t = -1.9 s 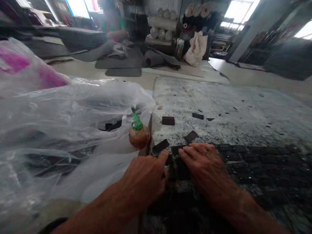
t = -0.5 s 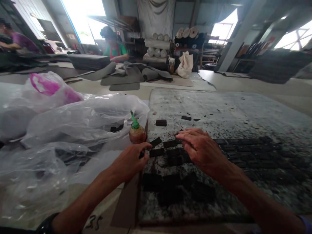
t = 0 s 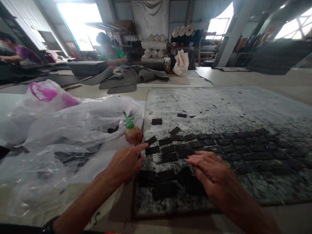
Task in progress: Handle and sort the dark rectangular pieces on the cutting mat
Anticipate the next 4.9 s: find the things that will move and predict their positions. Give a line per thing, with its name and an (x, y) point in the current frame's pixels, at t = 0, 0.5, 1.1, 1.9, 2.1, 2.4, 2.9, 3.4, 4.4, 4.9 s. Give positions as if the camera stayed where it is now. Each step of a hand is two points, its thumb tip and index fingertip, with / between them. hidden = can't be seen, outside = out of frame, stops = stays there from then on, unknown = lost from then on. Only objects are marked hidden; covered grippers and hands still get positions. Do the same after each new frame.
dark rectangular piece: hidden hidden hidden (217, 178) (235, 169) (233, 169) (230, 169) stops
small stack of dark rectangular pieces: (140, 162) (145, 174) (167, 183) (203, 187) (216, 201) hidden hidden hidden hidden hidden
left hand: (140, 154)/(147, 145) (150, 168)/(157, 157) (174, 175)/(178, 162) (211, 183)/(213, 168) (217, 188)/(228, 185) (219, 196)/(231, 184) (217, 196)/(229, 175) (219, 196)/(227, 174) (214, 195)/(225, 174) (217, 195)/(225, 175)
right hand: (196, 166)/(186, 163) (202, 169)/(192, 162) (184, 192)/(178, 190) (227, 177)/(226, 179) (248, 173)/(245, 174) (243, 168)/(241, 170) (239, 168)/(237, 169) (240, 168)/(238, 169) (245, 167)/(237, 161) (247, 179)/(232, 170)

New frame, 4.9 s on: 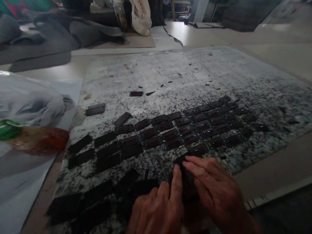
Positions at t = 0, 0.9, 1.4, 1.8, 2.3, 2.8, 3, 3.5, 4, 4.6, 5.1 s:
left hand: (168, 196)/(178, 169) (164, 197)/(177, 167) (162, 198)/(177, 170) (165, 197)/(177, 168) (163, 199)/(177, 167) (164, 198)/(177, 167) (164, 199)/(176, 168) (167, 201)/(183, 167) (171, 201)/(183, 167) (176, 190)/(185, 172) (172, 190)/(182, 178)
right hand: (198, 173)/(183, 166) (199, 175)/(185, 166) (198, 177)/(184, 168) (206, 169)/(192, 167) (203, 172)/(189, 163) (205, 175)/(190, 165) (205, 175)/(190, 166) (204, 175)/(189, 163) (205, 172)/(190, 162) (216, 172)/(208, 166) unknown

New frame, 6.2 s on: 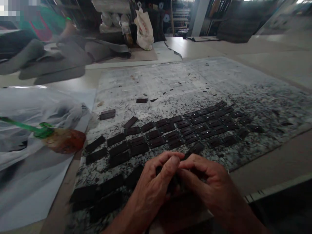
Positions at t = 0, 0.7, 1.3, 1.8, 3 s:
dark rectangular piece: hidden (183, 165) (202, 156) (197, 151) (202, 155)
small stack of dark rectangular pieces: (171, 179) (165, 169) (177, 182) hidden hidden
left hand: (181, 155)/(185, 159) (185, 163)/(181, 176) (179, 175)/(188, 174) (171, 177)/(190, 160) (171, 181)/(191, 163)
right hand: (178, 170)/(174, 177) (185, 164)/(187, 168) (208, 155)/(207, 157) (205, 150)/(204, 153) (215, 156)/(214, 160)

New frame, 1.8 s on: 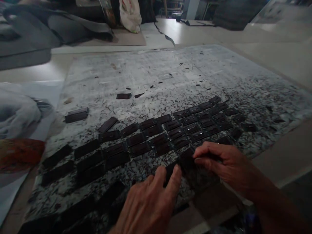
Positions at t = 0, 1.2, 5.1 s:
dark rectangular piece: (187, 160) (193, 165) (186, 159)
right hand: (196, 160)/(195, 163) (208, 168)/(207, 172) (195, 152)/(193, 155)

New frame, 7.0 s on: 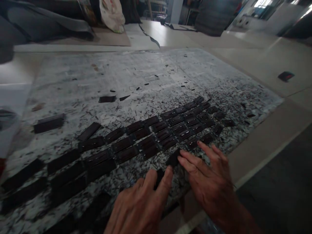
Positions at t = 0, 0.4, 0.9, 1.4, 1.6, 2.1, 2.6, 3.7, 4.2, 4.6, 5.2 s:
dark rectangular piece: (174, 159) (174, 159) (171, 161) (173, 161) (173, 160) (172, 162) (171, 165) (174, 162) (174, 163) (173, 167) (167, 177)
small stack of dark rectangular pieces: hidden hidden hidden hidden hidden hidden hidden hidden hidden (149, 211) (124, 230)
right hand: (187, 169)/(177, 159) (190, 172)/(180, 162) (181, 175)/(172, 161) (176, 181)/(168, 166) (177, 180)/(168, 166) (174, 187)/(165, 173) (177, 193)/(174, 191) (175, 191)/(183, 193) (175, 187)/(183, 191) (178, 185)/(182, 191) (181, 221)/(181, 207)

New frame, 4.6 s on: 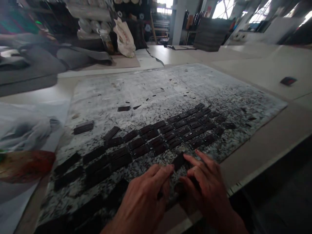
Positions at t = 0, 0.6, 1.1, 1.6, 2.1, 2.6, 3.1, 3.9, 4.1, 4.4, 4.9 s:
dark rectangular piece: (179, 161) (174, 169) stops
dark rectangular piece: hidden hidden hidden (133, 214) (163, 173) (171, 152) (159, 152) (159, 151) stops
small stack of dark rectangular pieces: (160, 194) (143, 197) (127, 224) outside (124, 214) hidden hidden hidden hidden hidden hidden
left hand: (164, 179)/(177, 168) (162, 187)/(167, 180) (139, 214)/(151, 204) (127, 223)/outside (133, 201)/(134, 211) (142, 181)/(160, 161) (146, 187)/(162, 168) (144, 184)/(158, 162) (144, 183)/(157, 162) (146, 178)/(157, 161) (145, 178)/(157, 162)
right hand: (184, 175)/(188, 181) (186, 200)/(186, 189) (152, 220)/(151, 219) (139, 215)/(144, 215) (171, 166)/(171, 167) (177, 148)/(177, 150) (167, 148)/(166, 150) (165, 145)/(164, 147) (165, 145)/(164, 147) (166, 145)/(164, 142) (170, 141)/(167, 139)

